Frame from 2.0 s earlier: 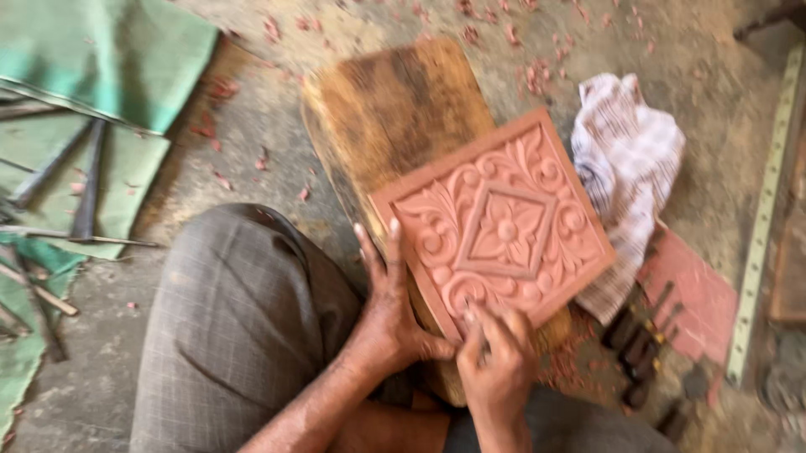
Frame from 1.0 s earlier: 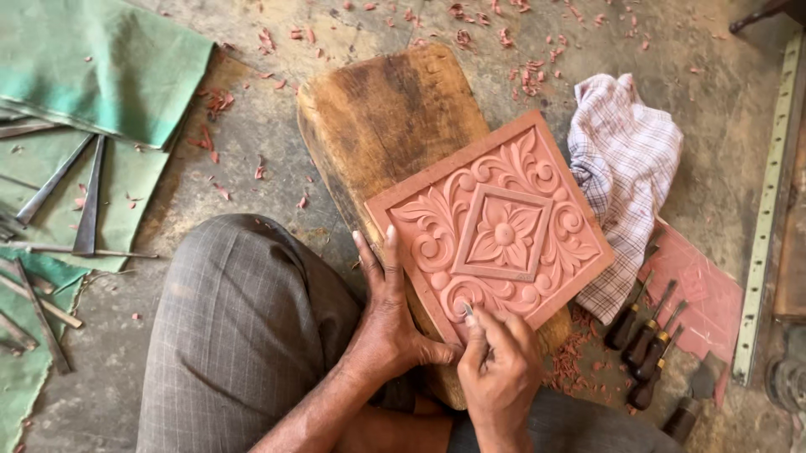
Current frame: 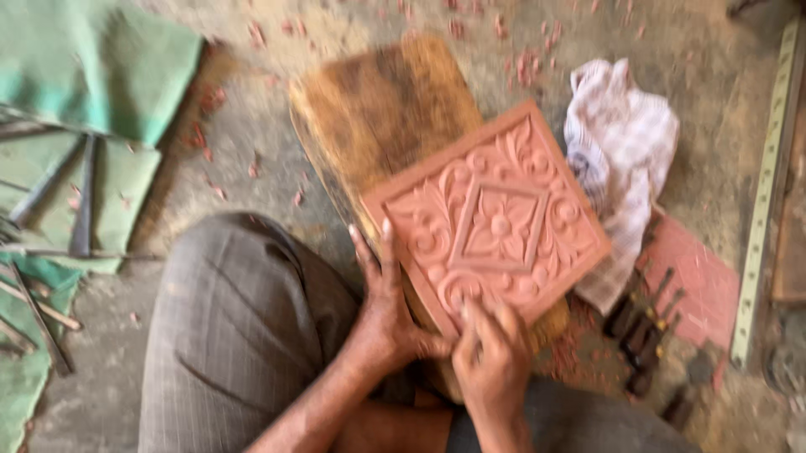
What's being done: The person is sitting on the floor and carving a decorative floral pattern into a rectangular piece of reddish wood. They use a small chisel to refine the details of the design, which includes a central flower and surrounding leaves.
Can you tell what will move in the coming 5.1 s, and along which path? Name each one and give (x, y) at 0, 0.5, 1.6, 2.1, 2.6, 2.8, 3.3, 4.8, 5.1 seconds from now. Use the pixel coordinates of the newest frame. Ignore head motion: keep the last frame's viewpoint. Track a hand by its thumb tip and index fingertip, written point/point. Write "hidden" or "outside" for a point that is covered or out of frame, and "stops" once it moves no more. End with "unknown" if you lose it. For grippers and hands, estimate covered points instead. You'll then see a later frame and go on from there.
carved reddish wooden panel: (500, 225) (501, 227) (503, 225) (503, 232) (506, 227) (508, 232) (512, 237) (501, 231) (503, 227)
small folded piece of sandpaper: (465, 299) (463, 295) (465, 292) (469, 300) (468, 295) (471, 306) (475, 314) (464, 294) (466, 298)

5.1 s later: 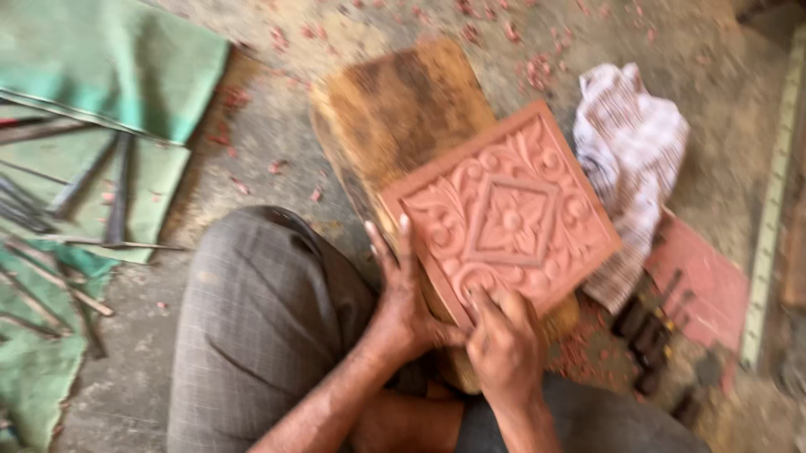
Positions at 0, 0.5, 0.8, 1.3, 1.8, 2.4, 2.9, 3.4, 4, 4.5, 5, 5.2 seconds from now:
carved reddish wooden panel: (513, 220) (508, 220) (508, 221) (530, 257) (538, 285) (523, 276) (521, 279) (530, 292) (522, 275) (521, 279) (523, 282) (528, 287)
small folded piece of sandpaper: (476, 289) (474, 290) (605, 239) (612, 319) (488, 301) (448, 277) (447, 287) (451, 296) (443, 276) (445, 273) (444, 276) (450, 295)
left hand: (473, 351)/(394, 223) (471, 351)/(394, 221) (472, 355)/(390, 219) (452, 321)/(388, 236) (439, 314)/(398, 270) (432, 313)/(393, 271) (432, 314)/(390, 269) stops
right hand: (486, 311)/(476, 285) (492, 309)/(482, 291) (607, 246)/(612, 244) (621, 323)/(619, 325) (500, 314)/(502, 298) (452, 284)/(457, 283) (453, 279)/(461, 284) (449, 285)/(458, 288) (449, 288)/(458, 294) (450, 286)/(462, 292) (448, 283)/(454, 288) (447, 285)/(454, 288)

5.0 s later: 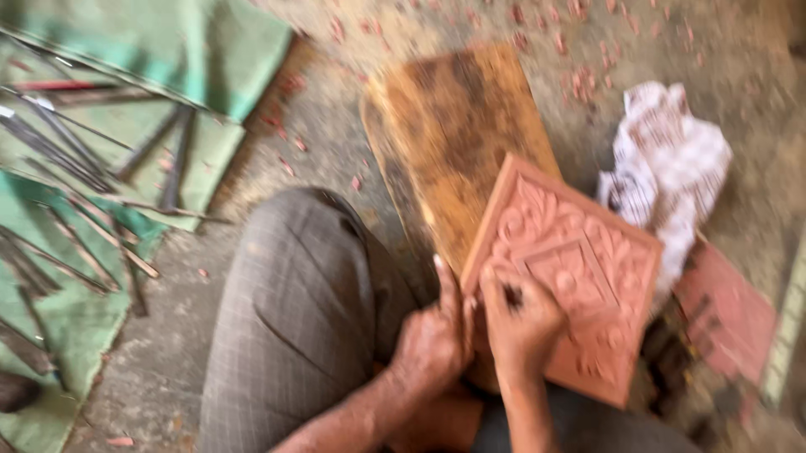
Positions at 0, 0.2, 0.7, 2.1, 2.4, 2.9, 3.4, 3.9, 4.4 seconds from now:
carved reddish wooden panel: (564, 282) (570, 287) (569, 283) (560, 265) (550, 278) (553, 288) (533, 300) (534, 308) (531, 313)
small folded piece of sandpaper: (487, 269) (491, 287) (488, 286) (482, 257) (565, 287) (477, 246) (471, 242) (476, 241) (479, 242)
left hand: (471, 307)/(432, 261) (475, 309)/(436, 262) (475, 306)/(434, 260) (469, 301)/(428, 257) (450, 281)/(435, 251) (451, 268)/(437, 238) (449, 262)/(443, 242) stops
right hand: (491, 276)/(495, 281) (491, 277)/(496, 281) (489, 271)/(497, 279) (487, 275)/(492, 277) (566, 291)/(571, 289) (483, 249)/(484, 245) (479, 249)/(478, 247) (486, 253)/(486, 249) (486, 252)/(486, 252)

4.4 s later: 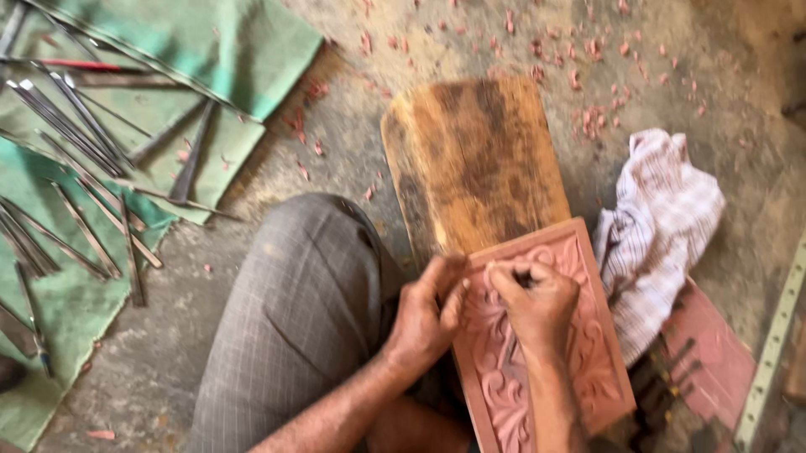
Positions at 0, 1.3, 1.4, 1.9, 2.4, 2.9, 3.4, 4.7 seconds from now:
carved reddish wooden panel: (540, 342) (534, 359) (531, 355) (535, 347) (533, 360) (533, 360) (526, 349) (531, 354)
small folded piece of sandpaper: (491, 266) (500, 277) (500, 280) (529, 293) (510, 276) (506, 284) (499, 265) (495, 270)
left hand: (464, 284)/(463, 262) (472, 284)/(472, 259) (472, 282)/(472, 255) (476, 330)/(423, 255) (475, 320)/(429, 248) (479, 320)/(435, 246) (469, 317)/(426, 247) (472, 319)/(428, 250)
right hand: (497, 276)/(497, 276) (502, 284)/(509, 286) (503, 279)/(508, 285) (529, 297)/(534, 292) (508, 277)/(509, 273) (505, 276)/(506, 273) (503, 273)/(505, 266) (502, 278)/(502, 272)

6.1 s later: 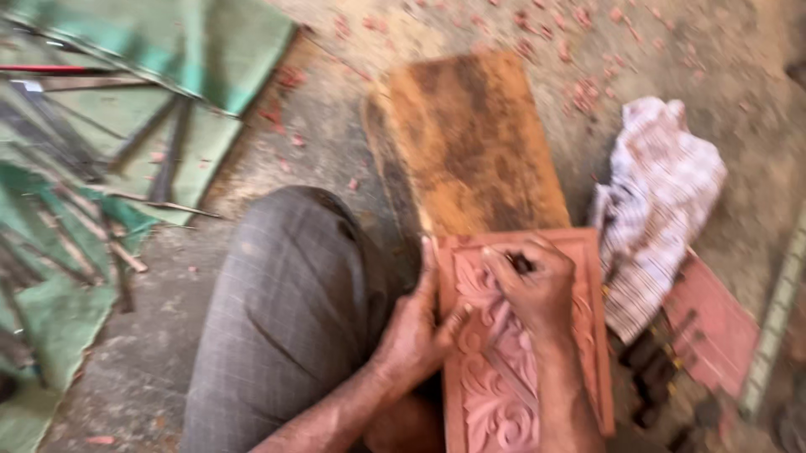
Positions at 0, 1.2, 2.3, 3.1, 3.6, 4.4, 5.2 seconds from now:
carved reddish wooden panel: (526, 342) (535, 339) (527, 338) (522, 339) (518, 347) (511, 305) (511, 290)
small folded piece of sandpaper: (487, 252) (503, 247) (504, 254) (506, 255) (519, 277) (616, 343) (591, 396)
left hand: (469, 305)/(422, 235) (481, 301)/(442, 247) (473, 302)/(432, 248) (471, 300)/(429, 247) (462, 309)/(422, 255) (460, 266)/(428, 221) (457, 452)/(426, 399)
right hand: (496, 263)/(498, 261) (509, 256)/(511, 254) (513, 255)/(518, 254) (509, 257)/(513, 254) (522, 289)/(524, 284) (619, 352)/(628, 343) (593, 403)/(600, 394)

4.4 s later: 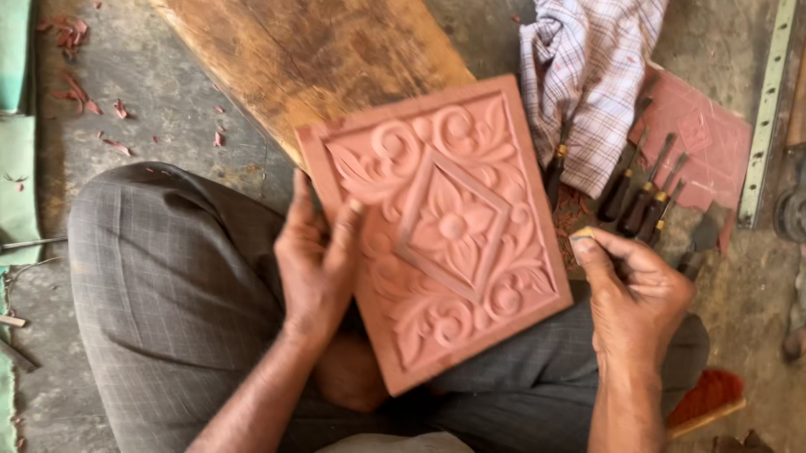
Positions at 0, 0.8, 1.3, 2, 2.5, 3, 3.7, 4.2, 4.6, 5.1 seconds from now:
carved reddish wooden panel: (452, 226) (448, 209) (445, 202) (450, 199) (458, 205) (453, 200) (452, 198) (459, 204) (455, 201) (454, 198)
small folded piece of sandpaper: (581, 234) (561, 301) (488, 298) (433, 277) (444, 283) (433, 279) (414, 264) (417, 266) (419, 273) (408, 261)
left hand: (355, 211)/(308, 168) (407, 403)/(381, 351) (383, 293)/(375, 261) (384, 280)/(333, 220) (384, 281)/(338, 219) (377, 279)/(328, 216) (378, 283)/(334, 219) (384, 284)/(338, 219) (377, 281)/(330, 216) (382, 282)/(337, 220)
right hand: (585, 244)/(595, 230) (564, 308)/(573, 296) (493, 300)/(502, 289) (446, 290)/(440, 272) (453, 286)/(441, 271) (444, 280)/(432, 266) (448, 278)/(425, 264) (441, 276)/(421, 265) stops

